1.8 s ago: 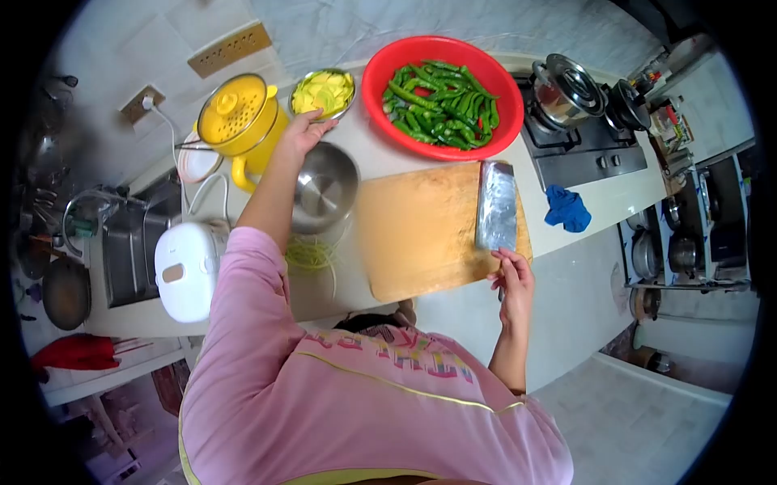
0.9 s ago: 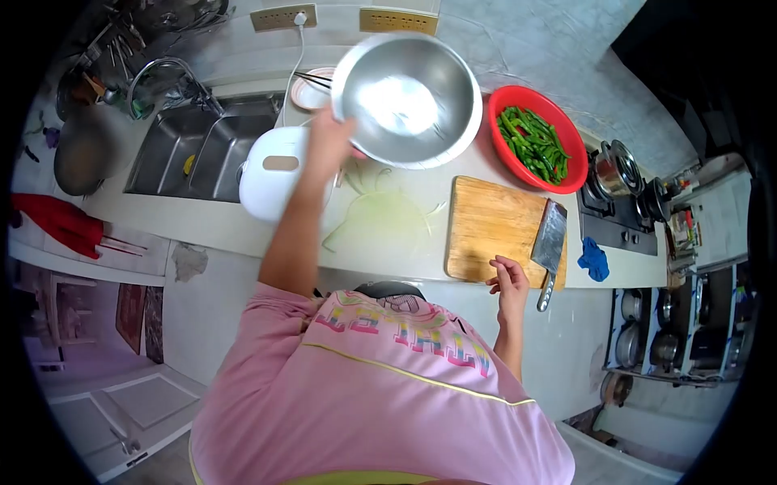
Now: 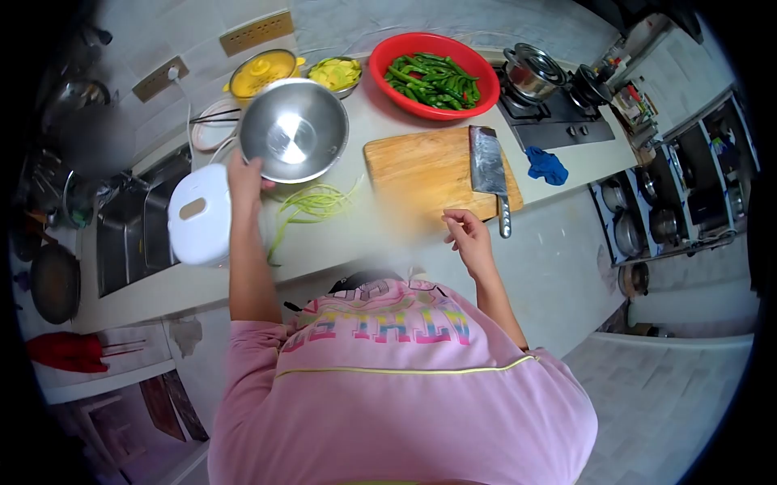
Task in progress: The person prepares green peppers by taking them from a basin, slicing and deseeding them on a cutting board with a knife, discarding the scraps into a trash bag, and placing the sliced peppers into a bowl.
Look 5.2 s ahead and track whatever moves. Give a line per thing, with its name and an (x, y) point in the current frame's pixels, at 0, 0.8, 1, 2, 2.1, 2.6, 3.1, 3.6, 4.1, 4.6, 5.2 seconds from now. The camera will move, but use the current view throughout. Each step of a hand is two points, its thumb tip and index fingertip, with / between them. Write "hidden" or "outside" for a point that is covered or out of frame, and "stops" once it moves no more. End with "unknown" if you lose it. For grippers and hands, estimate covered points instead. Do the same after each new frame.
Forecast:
stainless steel bowl: (293, 130) (339, 122) stops
steel cleaver: (488, 166) (488, 164) (488, 163) (491, 162) (491, 161) (490, 162) (490, 164) (490, 162) (489, 163) (492, 167) (463, 159)
green pepper: hidden hidden hidden hidden hidden hidden hidden (425, 64) (437, 55) (440, 171) (439, 171)
left hand: (258, 162)/(257, 147) (368, 121)/(354, 115) (436, 101)/(422, 84) (426, 85)/(418, 78) (441, 91)/(433, 83) (422, 92)/(417, 90) (421, 88)/(419, 83) (426, 79)/(423, 74) (436, 68)/(435, 56) (434, 177)/(453, 163) (438, 184)/(445, 173)
right hand: (448, 220)/(444, 215) (496, 207)/(503, 174) (498, 206)/(505, 172) (502, 194)/(506, 168) (503, 195)/(506, 168) (503, 196)/(506, 170) (503, 195)/(506, 168) (504, 193)/(506, 168) (500, 194)/(506, 169) (503, 198)/(501, 186) (494, 186)/(493, 176)

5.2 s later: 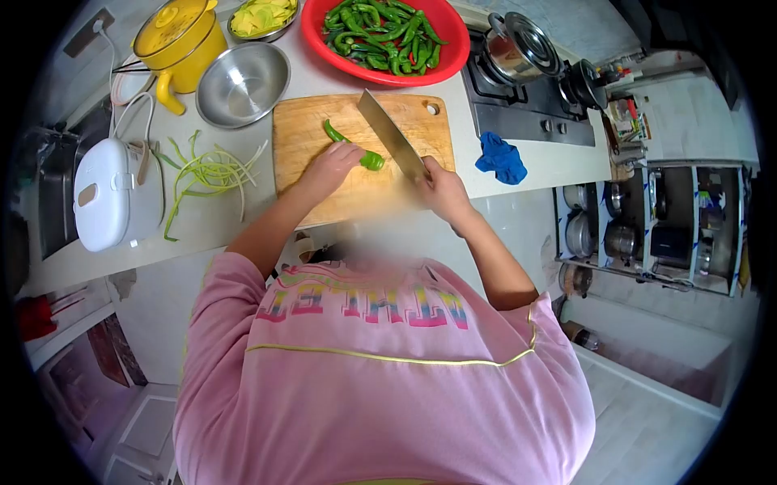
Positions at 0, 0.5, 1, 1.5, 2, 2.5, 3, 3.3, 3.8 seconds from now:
steel cleaver: (391, 136) (372, 130) (362, 134) (363, 138) (341, 134) (357, 142) (340, 142) (361, 115) (428, 139)
green pepper: (356, 148) (359, 149) (358, 147) (358, 151) (357, 148) (363, 153) (363, 151) (361, 144) (371, 155)
left hand: (351, 163)/(363, 152) (348, 167)/(362, 158) (348, 167)/(360, 160) (349, 167)/(360, 160) (350, 170)/(360, 162) (350, 169)/(359, 161) (349, 169)/(359, 161) (350, 167)/(360, 160) (366, 164)/(375, 135)
right hand: (419, 180)/(423, 166) (420, 167)/(419, 156) (417, 161)/(412, 151) (419, 163)/(414, 153) (388, 163)/(384, 150) (414, 168)/(408, 156) (389, 166)/(385, 152) (401, 155)/(398, 145) (442, 186)/(442, 183)

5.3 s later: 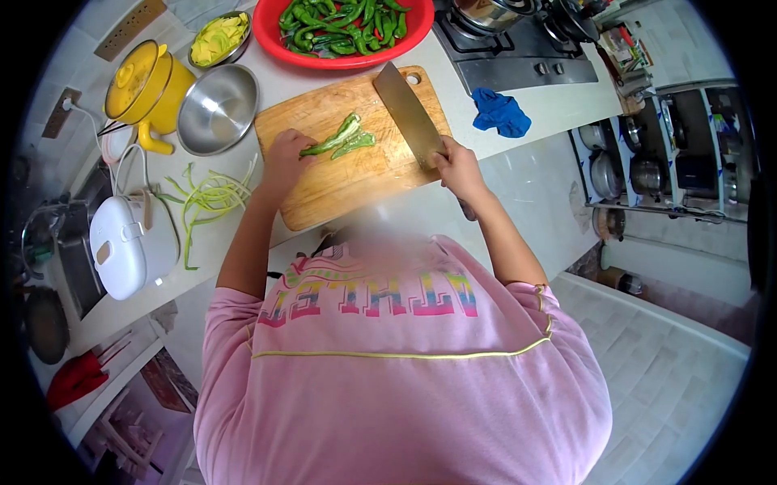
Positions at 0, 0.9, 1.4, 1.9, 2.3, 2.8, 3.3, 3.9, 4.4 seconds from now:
steel cleaver: (409, 119) (406, 119) (336, 131) (338, 133) (328, 139) (321, 147) (316, 156) (298, 147) (408, 104)
green pepper: (340, 137) (341, 139) (322, 150) (325, 155) (324, 165) (324, 167) (336, 169) (332, 164) (342, 154)
left hand: (313, 162)/(312, 141) (308, 159)/(305, 149) (303, 167)/(300, 159) (306, 165)/(306, 154) (302, 174)/(305, 165) (304, 175)/(311, 164) (309, 171)/(312, 167) (313, 170)/(315, 165) (323, 162)/(320, 161)
right hand: (435, 158)/(435, 144) (434, 157)/(434, 146) (380, 166)/(377, 154) (377, 175)/(376, 160) (371, 177)/(370, 163) (374, 173)/(369, 161) (381, 188)/(372, 176) (354, 179)/(350, 166) (422, 146)/(421, 137)

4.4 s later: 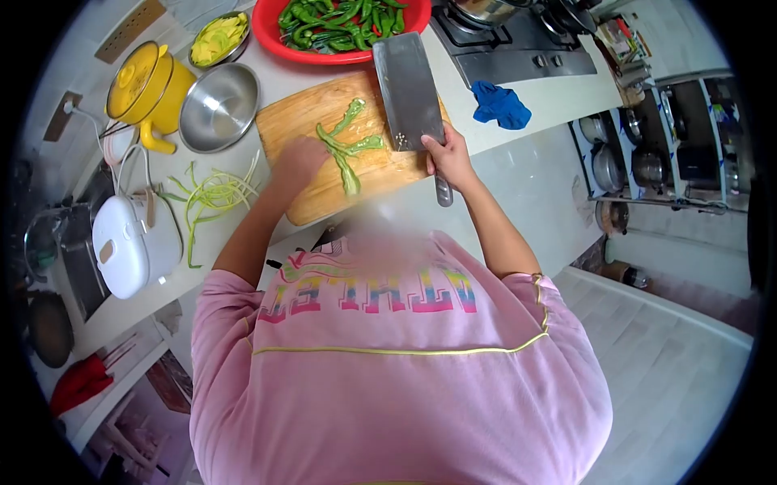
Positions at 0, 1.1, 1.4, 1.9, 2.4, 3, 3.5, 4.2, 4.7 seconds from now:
steel cleaver: (408, 97) (356, 146) (350, 148) (354, 149) (339, 146) (372, 158) (357, 155) (413, 115) (402, 109)
green pepper: (344, 148) (350, 146) (347, 143) (348, 144) (347, 142) (349, 140) (349, 140) (348, 134) (348, 132)
left hand: (325, 156)/(322, 155) (332, 163)/(335, 156) (331, 164)/(335, 157) (327, 164)/(334, 159) (328, 165)/(334, 159) (328, 164)/(334, 160) (326, 162)/(332, 160) (340, 153)/(338, 151) (305, 107)/(311, 109)
right hand: (423, 138)/(422, 129) (410, 174)/(407, 165) (409, 172)/(406, 163) (417, 170)/(412, 164) (399, 166)/(392, 155) (429, 182)/(428, 173) (422, 177)/(416, 168) (434, 143)/(433, 139) (417, 135)/(435, 135)

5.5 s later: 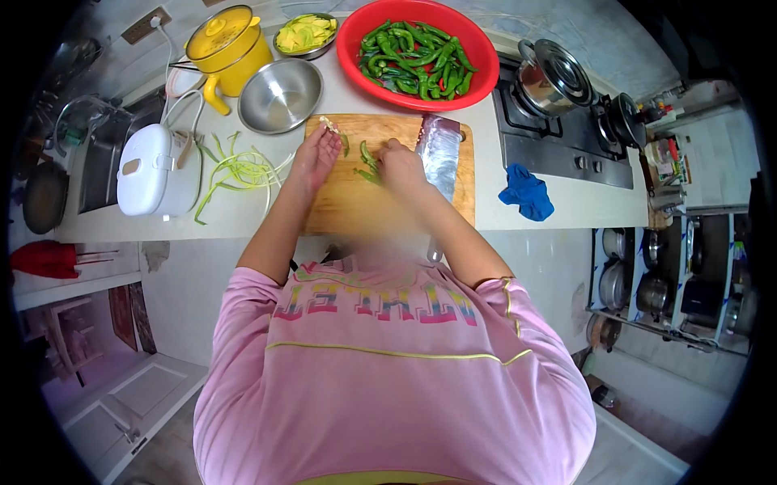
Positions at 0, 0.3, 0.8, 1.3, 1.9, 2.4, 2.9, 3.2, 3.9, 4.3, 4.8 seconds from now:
steel cleaver: (439, 161) (439, 161) (439, 161) (439, 161) (439, 161) (439, 161) (434, 167) (463, 175) (385, 180) (339, 183) (205, 332)
green pepper: (368, 164) (368, 168) (383, 170) (362, 169) (350, 156) (281, 89) (280, 102) stops
pale pepper core and seeds: (328, 124) (336, 129) (332, 123) (329, 150) (304, 160) (306, 161) (376, 172) (369, 172) hidden hidden hidden
left hand: (322, 124)/(330, 126) (329, 127)/(335, 130) (326, 116)/(332, 120) (323, 144)/(326, 147) (299, 155)/(304, 156) (300, 156)/(306, 158) (366, 170)/(366, 165) (357, 154)/(359, 150) (392, 187)/(370, 146) (355, 191)/(323, 155) (204, 317)/(179, 327)
right hand: (381, 162)/(380, 158) (355, 147)/(362, 147) (380, 155)/(389, 143) (375, 181)/(376, 164) (356, 167)/(352, 154) (284, 88)/(284, 67) (430, 219)/(458, 201) (460, 228)/(467, 219) (389, 236)/(397, 224) (357, 252)/(360, 228) (244, 338)/(239, 332)

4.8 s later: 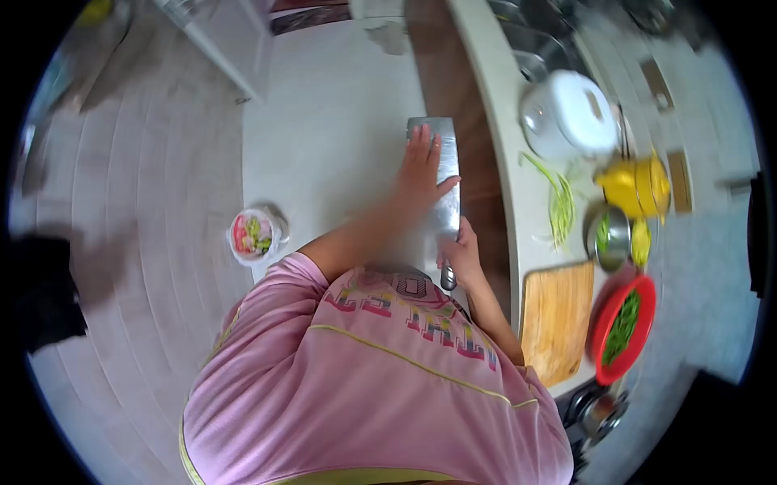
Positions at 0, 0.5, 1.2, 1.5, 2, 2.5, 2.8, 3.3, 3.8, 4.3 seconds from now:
steel cleaver: (439, 179) (237, 168) (239, 227) (248, 226) (257, 209) (277, 184) (287, 152) (493, 230) (561, 357) (571, 355)
left hand: (457, 179)/(436, 135) (246, 162)/(224, 157) (252, 229)/(230, 240) (242, 231)/(225, 244) (231, 238)/(232, 240) (250, 233)/(239, 234) (251, 231)/(244, 223) (333, 133)/(336, 122) (593, 332)/(600, 325) (623, 306)/(626, 306)
right hand: (439, 236)/(444, 228) (269, 186)/(265, 180) (254, 224)/(253, 223) (263, 217)/(260, 217) (271, 205)/(272, 203) (284, 191)/(289, 187) (297, 177)/(302, 173) (455, 285)/(468, 275) (539, 382)/(544, 376) (550, 383)/(550, 379)

